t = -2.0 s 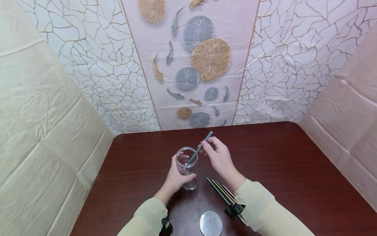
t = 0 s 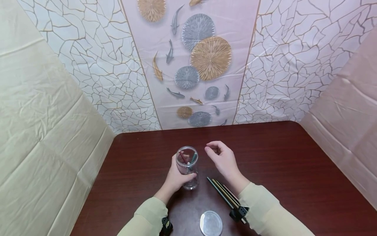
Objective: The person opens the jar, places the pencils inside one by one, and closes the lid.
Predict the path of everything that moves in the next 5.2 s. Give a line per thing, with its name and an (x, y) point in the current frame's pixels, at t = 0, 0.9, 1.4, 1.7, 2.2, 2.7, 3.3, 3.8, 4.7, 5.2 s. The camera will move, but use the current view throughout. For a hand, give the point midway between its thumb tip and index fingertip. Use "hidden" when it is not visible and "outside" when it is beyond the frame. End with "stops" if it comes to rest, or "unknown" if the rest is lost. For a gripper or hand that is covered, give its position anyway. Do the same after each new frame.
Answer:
red pencil: hidden hidden hidden hidden hidden hidden hidden (240, 203) (244, 185) (235, 172)
right hand: (209, 146) (222, 174) (222, 183) (221, 187) (223, 187) (224, 189) (224, 189) (225, 188) (232, 157) (233, 145)

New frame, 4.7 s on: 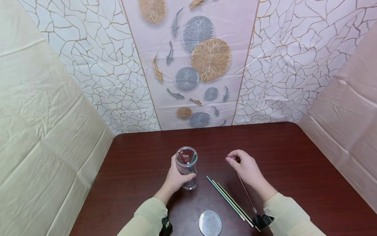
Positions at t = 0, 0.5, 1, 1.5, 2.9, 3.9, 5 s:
red pencil: (243, 185) (234, 171) (225, 154) (219, 142) (194, 152) (189, 167) hidden
right hand: (231, 157) (232, 145) (244, 129) (248, 123) (200, 138) (209, 142) (211, 178)

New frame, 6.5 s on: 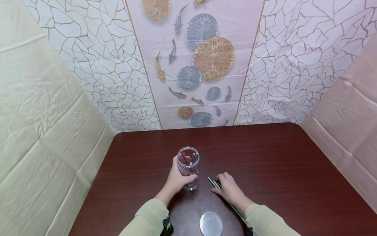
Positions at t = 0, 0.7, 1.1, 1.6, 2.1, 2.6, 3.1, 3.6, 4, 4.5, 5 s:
teal pencil: (227, 199) (227, 197) (228, 195) (228, 186) (223, 170) (224, 151) (220, 143) (210, 149) (200, 155) (192, 168) hidden
right hand: (217, 185) (220, 183) (220, 181) (225, 168) (229, 155) (241, 140) (239, 135) (222, 141) (209, 149) (212, 157) (216, 167)

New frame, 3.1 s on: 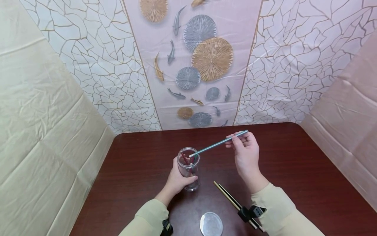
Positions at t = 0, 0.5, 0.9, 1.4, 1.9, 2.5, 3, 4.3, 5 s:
teal pencil: (219, 144) (209, 149) (200, 155) (192, 169) hidden hidden hidden hidden hidden
yellow pencil: (234, 204) (234, 204) (234, 204) (234, 204) (234, 204) (234, 204) (236, 203) (237, 188) (235, 175)
right hand: (237, 135) (221, 141) (208, 149) (211, 157) (216, 167) (221, 186) (222, 185) (227, 169) (227, 156)

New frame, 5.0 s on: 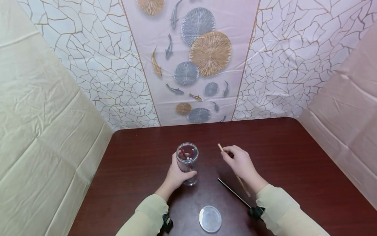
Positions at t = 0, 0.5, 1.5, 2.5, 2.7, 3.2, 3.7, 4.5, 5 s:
yellow pencil: (234, 170) (223, 149) (207, 142) (190, 161) (190, 161) (190, 161) (190, 161) hidden hidden
right hand: (225, 151) (231, 131) (225, 131) (205, 148) (209, 150) (217, 161) (222, 170) (224, 184) (226, 184)

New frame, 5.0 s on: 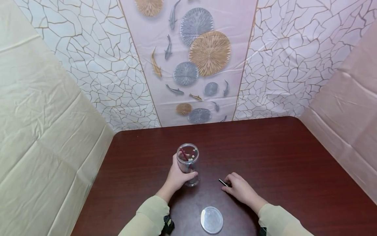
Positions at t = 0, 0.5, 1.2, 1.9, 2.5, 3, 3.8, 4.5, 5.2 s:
black pencil with gold stripe: (240, 198) (240, 197) (240, 195) (227, 157) (217, 136) (203, 142) (193, 156) (192, 162) (192, 162)
right hand: (227, 185) (226, 185) (227, 183) (236, 140) (239, 124) (217, 136) (201, 154) (204, 156) (211, 167)

